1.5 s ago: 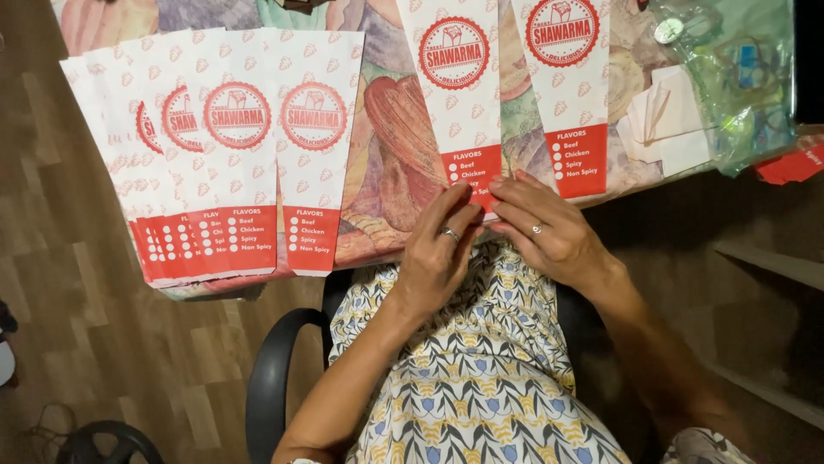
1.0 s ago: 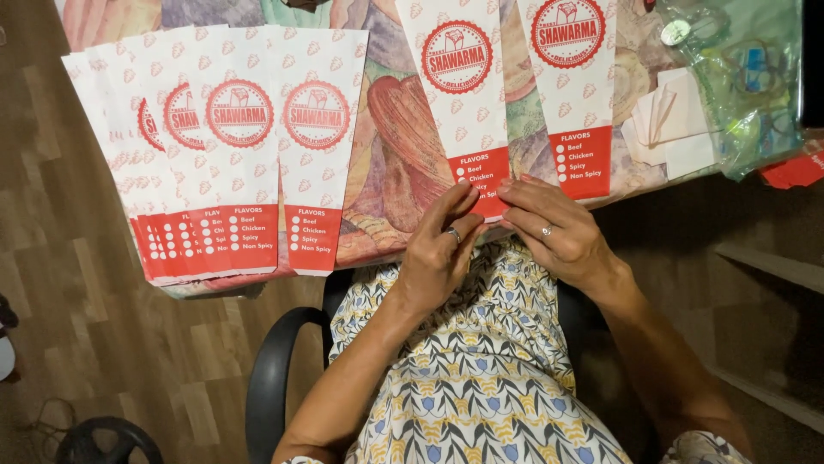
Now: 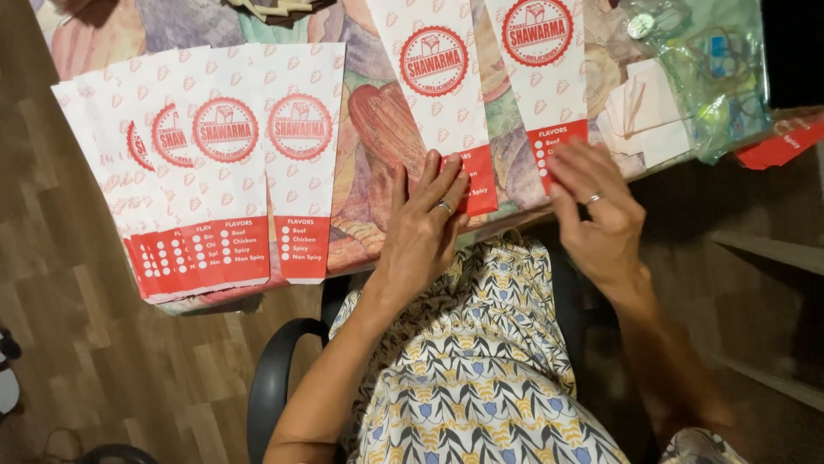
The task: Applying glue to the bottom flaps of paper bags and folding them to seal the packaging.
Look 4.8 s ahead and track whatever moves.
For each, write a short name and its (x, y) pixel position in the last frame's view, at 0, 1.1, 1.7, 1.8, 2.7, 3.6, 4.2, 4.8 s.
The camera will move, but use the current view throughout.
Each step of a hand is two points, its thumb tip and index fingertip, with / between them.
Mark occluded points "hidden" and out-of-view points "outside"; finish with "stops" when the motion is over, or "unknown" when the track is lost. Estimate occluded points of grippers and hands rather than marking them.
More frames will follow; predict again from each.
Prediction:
red and white shawarma paper bag: (444, 106) (457, 100) (494, 90) (493, 90) (500, 90) stops
red and white shawarma paper bag: (303, 161) (303, 161) (303, 161) (303, 161) (344, 140) (403, 119) stops
left hand: (466, 215)/(467, 177) (497, 217)/(482, 172) (525, 206)/(509, 163) (531, 208)/(510, 163) (369, 203)/(341, 162) (434, 241)/(426, 224) (426, 229)/(423, 225) (413, 225)/(412, 198)
right hand: (552, 181)/(547, 157) (563, 192)/(561, 163) (564, 188)/(563, 161) (563, 190)/(562, 162) (532, 190)/(528, 174) (437, 236)/(433, 221) (434, 225)/(439, 220) (449, 218)/(438, 207)

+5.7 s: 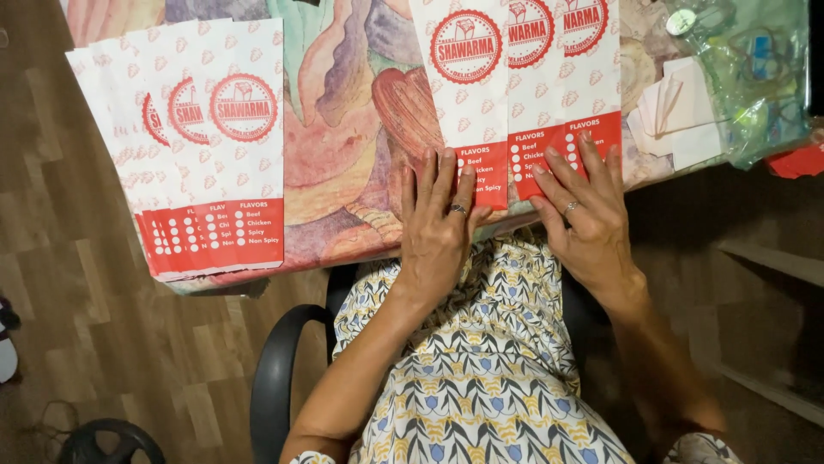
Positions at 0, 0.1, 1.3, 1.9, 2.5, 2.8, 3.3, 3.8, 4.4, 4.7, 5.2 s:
red and white shawarma paper bag: (247, 144) (247, 144) (310, 133) (336, 128) (400, 101) (419, 104) (410, 107) stops
red and white shawarma paper bag: (196, 150) (196, 150) (242, 145) (261, 142) stops
left hand: (491, 205)/(474, 169) (498, 206)/(473, 168) (307, 188)/(271, 151) (349, 175)/(325, 145) (406, 161)/(397, 127) (408, 162)/(402, 129) (426, 236)/(422, 218) (425, 234)/(421, 225) (428, 220)/(422, 216) (412, 222)/(419, 215) (422, 219)/(420, 217)
right hand: (532, 196)/(533, 167) (532, 196)/(533, 167) (528, 197)/(522, 176) (493, 207)/(488, 180) (492, 203)/(485, 179) (486, 204)/(480, 182) (434, 233)/(430, 214) (431, 229)/(431, 220) (432, 217)/(438, 216) (437, 218)/(433, 217) (437, 218)/(430, 212)

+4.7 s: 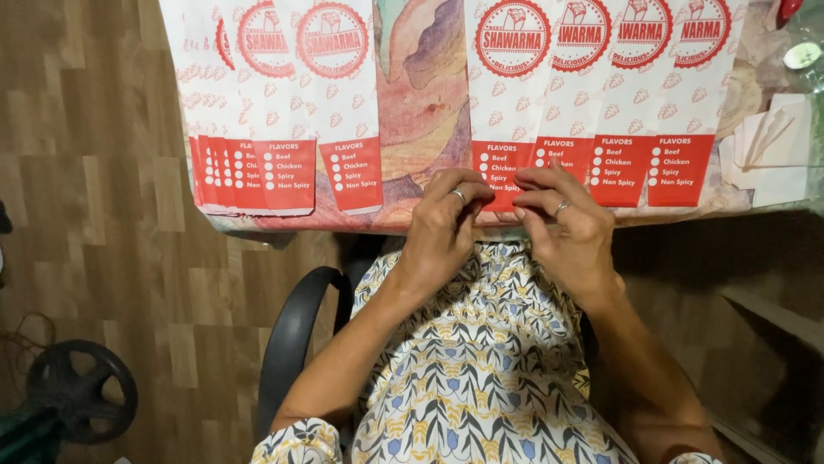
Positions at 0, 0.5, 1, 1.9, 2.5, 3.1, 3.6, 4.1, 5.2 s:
red and white shawarma paper bag: (340, 88) (340, 88) (340, 88) (427, 90) (439, 82) (436, 86) (433, 89) (433, 96) (439, 95)
red and white shawarma paper bag: (272, 89) (272, 89) (272, 89) (272, 89) (272, 89) (272, 89) (272, 89) (272, 89) (373, 92)
left hand: (482, 203)/(493, 197) (491, 202)/(491, 199) (461, 201)/(474, 196) (477, 190)/(472, 145) (470, 187)/(473, 145) (438, 218)/(435, 191) (435, 213)/(432, 202) (437, 207)/(434, 196) (450, 177)/(400, 137)
right hand: (514, 204)/(513, 201) (515, 204)/(512, 196) (511, 204)/(509, 191) (518, 206)/(497, 181) (516, 206)/(496, 181) (442, 217)/(438, 197) (441, 211)/(443, 206) (449, 203)/(450, 203) (453, 215)/(436, 193)

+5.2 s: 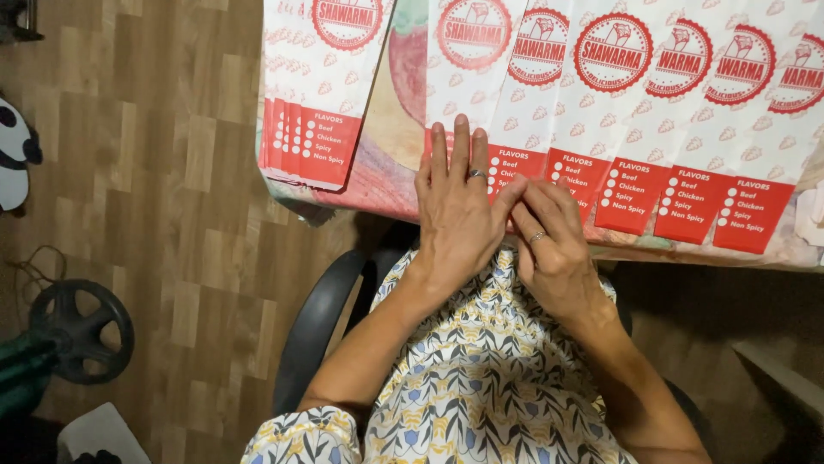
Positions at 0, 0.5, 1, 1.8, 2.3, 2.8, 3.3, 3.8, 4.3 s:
red and white shawarma paper bag: (339, 64) (339, 64) (339, 64) (339, 64) (339, 64) (339, 64) (328, 73) (409, 83) (414, 84)
left hand: (528, 182)/(480, 134) (466, 191)/(462, 151) (459, 207)/(455, 170) (448, 210)/(447, 204) (447, 199)/(443, 196) (434, 198)/(444, 194) (347, 159)/(341, 134) (444, 190)/(422, 153) (396, 181)/(407, 153)
right hand: (518, 221)/(507, 196) (504, 219)/(500, 189) (476, 220)/(465, 196) (457, 213)/(462, 208) (458, 202)/(466, 204) (468, 200)/(465, 201) (465, 203)/(459, 194) (462, 208)/(452, 187) (465, 210)/(450, 187)

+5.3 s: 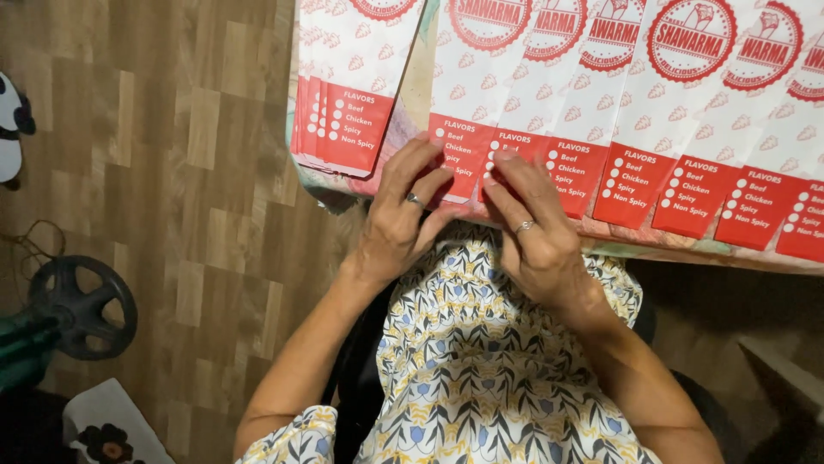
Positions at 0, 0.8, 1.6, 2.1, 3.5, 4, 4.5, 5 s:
red and white shawarma paper bag: (372, 41) (372, 41) (372, 41) (358, 36) (409, 64) stops
left hand: (467, 207)/(452, 168) (446, 198)/(446, 185) (420, 183)/(439, 179) (354, 114)/(306, 77) (399, 161)/(407, 136) (374, 194)/(378, 177) stops
right hand: (504, 203)/(484, 180) (456, 198)/(461, 193) (461, 191)/(460, 183) (466, 200)/(460, 181) (460, 200)/(453, 183) (401, 203)/(396, 185) (389, 198)/(396, 188) (392, 195)/(398, 192)

